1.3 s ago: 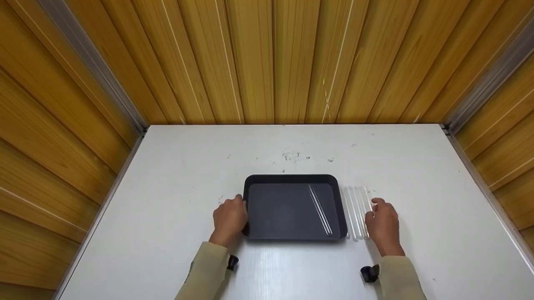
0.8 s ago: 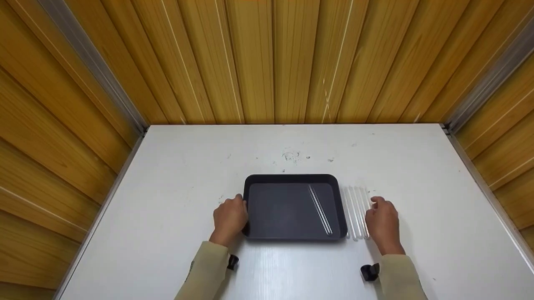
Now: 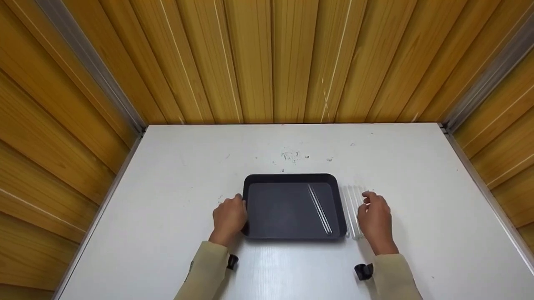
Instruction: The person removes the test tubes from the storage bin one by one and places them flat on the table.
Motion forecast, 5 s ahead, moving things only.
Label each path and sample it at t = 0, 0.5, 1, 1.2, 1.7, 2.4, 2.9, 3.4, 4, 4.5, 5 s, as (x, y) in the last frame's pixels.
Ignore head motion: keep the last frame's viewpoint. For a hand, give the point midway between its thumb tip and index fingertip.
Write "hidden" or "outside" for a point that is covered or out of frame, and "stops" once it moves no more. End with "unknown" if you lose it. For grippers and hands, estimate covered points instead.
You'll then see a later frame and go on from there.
clear test tube: (320, 208) (320, 208) (320, 208) (320, 208) (320, 208) (318, 208) (317, 205) (322, 201) (335, 198) (345, 197) (361, 200)
right hand: (368, 201) (357, 197) (340, 199) (335, 200) (324, 206) (322, 210) (323, 208) (329, 205) (342, 203) (352, 203) (369, 205)

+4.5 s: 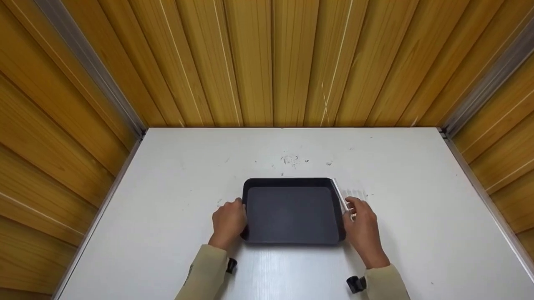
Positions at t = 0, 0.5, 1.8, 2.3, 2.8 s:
clear test tube: (344, 202) (360, 205) (377, 214) stops
right hand: (351, 208) (368, 210) (386, 217) stops

